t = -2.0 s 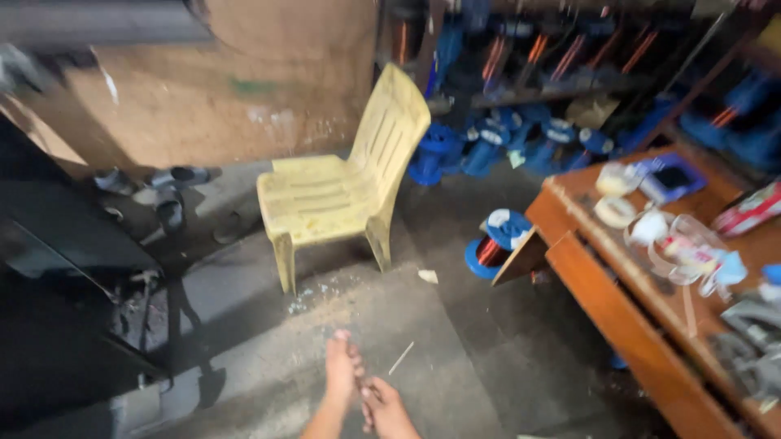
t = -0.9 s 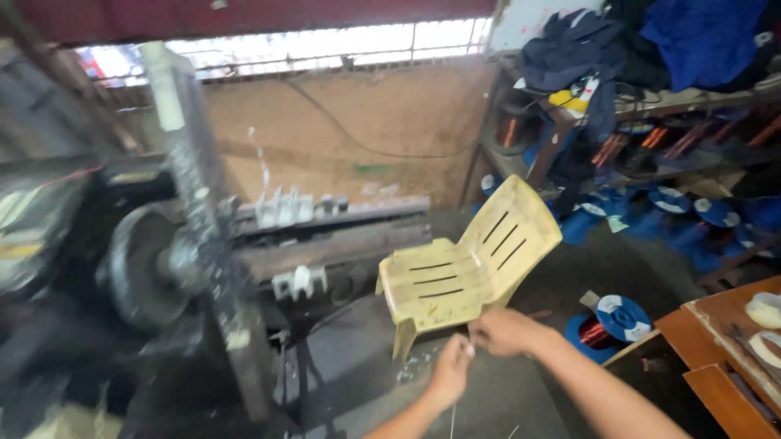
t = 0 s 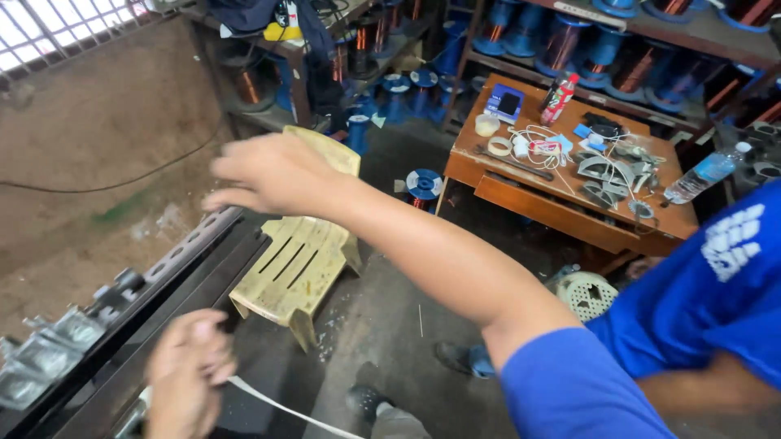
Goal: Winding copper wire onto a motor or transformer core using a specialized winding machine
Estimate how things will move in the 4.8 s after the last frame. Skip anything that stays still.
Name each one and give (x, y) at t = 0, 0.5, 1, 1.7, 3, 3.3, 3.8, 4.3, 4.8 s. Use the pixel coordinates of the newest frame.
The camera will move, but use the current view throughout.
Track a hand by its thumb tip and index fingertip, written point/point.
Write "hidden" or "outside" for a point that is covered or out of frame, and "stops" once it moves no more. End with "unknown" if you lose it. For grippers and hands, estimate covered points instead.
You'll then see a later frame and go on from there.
thin copper wire: (223, 262) (37, 147) (103, 257) (109, 315) (173, 360) (177, 364) (224, 394) (47, 299) (67, 285)
long white wire sleeve: (293, 412) (277, 394) (261, 377) (240, 355) (263, 377) (278, 387) (277, 369) (273, 375) (276, 382)
left hand: (211, 325)/(218, 317) (62, 291)/(76, 287) (139, 340)/(138, 330) (110, 346)/(67, 326) (135, 353)/(59, 322) (137, 361)/(61, 328) (152, 365)/(64, 328) (128, 356)/(73, 331) (132, 370)/(78, 331)
right hand: (208, 204)/(240, 182) (70, 71)/(123, 67) (63, 156)/(110, 145) (155, 293)/(155, 297) (206, 390)/(208, 390) (222, 371)/(211, 367) (206, 374)/(199, 375) (68, 277)/(59, 282) (91, 247)/(75, 251)

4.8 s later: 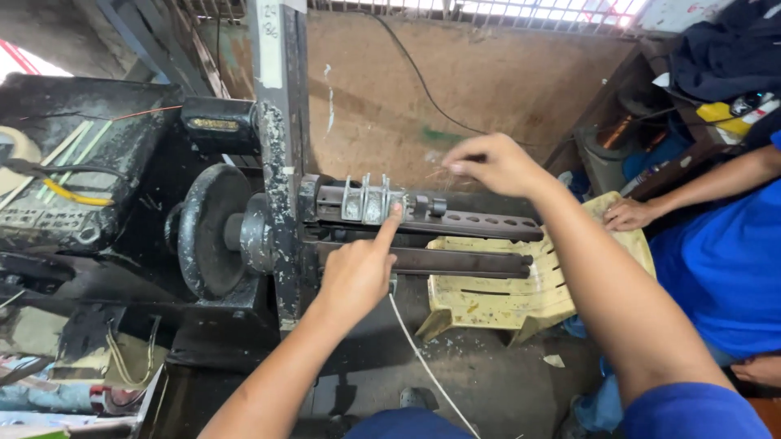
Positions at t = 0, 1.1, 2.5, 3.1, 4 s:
thin copper wire: (421, 183) (460, 220) (436, 191) (437, 184) (432, 233)
long white wire sleeve: (427, 368) (425, 372) (422, 349) stops
left hand: (391, 261)/(399, 212) (390, 264)/(397, 208) (426, 227)/(428, 196) (421, 236)/(429, 189) (434, 240)/(432, 195)
right hand: (449, 173)/(441, 167) (539, 255)/(528, 253) (443, 198)/(443, 198) (441, 190)/(440, 192) (445, 249)/(445, 254)

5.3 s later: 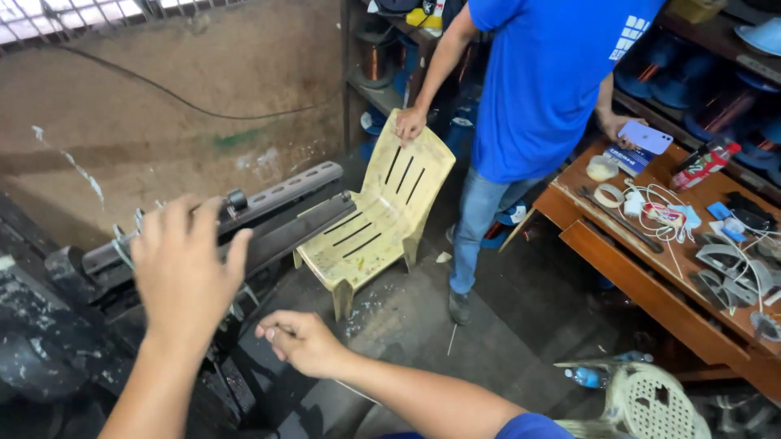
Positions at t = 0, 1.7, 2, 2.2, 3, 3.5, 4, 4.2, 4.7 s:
thin copper wire: (254, 299) (204, 283) (118, 300) (118, 300) (118, 300) (118, 300) (162, 298) (175, 297) (207, 296)
long white wire sleeve: (354, 390) (319, 357) (317, 326) (317, 326) (317, 326) (317, 326) (317, 326) (317, 326) (358, 401)
metal winding arm with coil formers: (134, 293) (114, 284) (216, 277) (187, 282) (214, 277) (201, 285) (213, 264) (208, 269) (155, 287)
left hand: (244, 234)/(216, 210) (145, 326)/(150, 311) (254, 384)/(272, 382) (234, 375)/(233, 390) (260, 410)/(263, 404) (211, 422)/(228, 408) (230, 360)/(181, 380) (216, 359)/(195, 367) (219, 410)/(206, 429)
right hand: (267, 330)/(258, 336) (254, 308)/(260, 303) (30, 167)/(99, 183) (33, 192)/(30, 209) outside outside outside (152, 198)/(166, 210) (255, 312)/(250, 320)

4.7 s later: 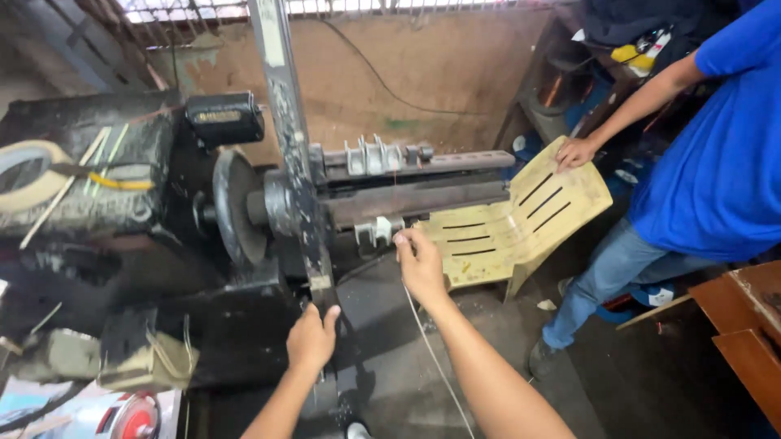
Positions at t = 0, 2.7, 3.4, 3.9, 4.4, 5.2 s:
thin copper wire: (397, 201) (420, 279) (417, 290) (421, 279) (412, 267) (413, 257)
long white wire sleeve: (437, 363) (450, 421) (447, 428) (438, 430) (435, 430) (447, 419)
metal winding arm with coil formers: (348, 193) (378, 246) stops
right hand: (400, 242)/(394, 247) (421, 313)/(413, 305) (413, 310)/(407, 296) (422, 330)/(416, 314) (419, 334)/(415, 316) (416, 302)/(410, 287)

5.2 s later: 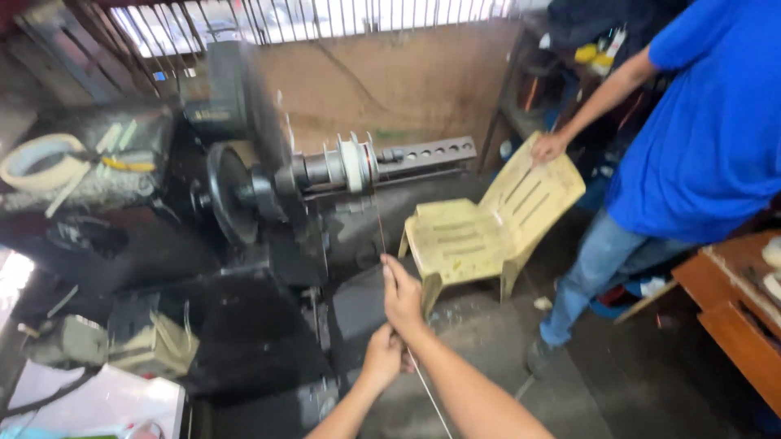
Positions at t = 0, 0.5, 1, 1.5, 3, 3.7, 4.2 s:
left hand: (400, 345)/(410, 338) (393, 330)/(402, 327) (398, 317)/(404, 319) stops

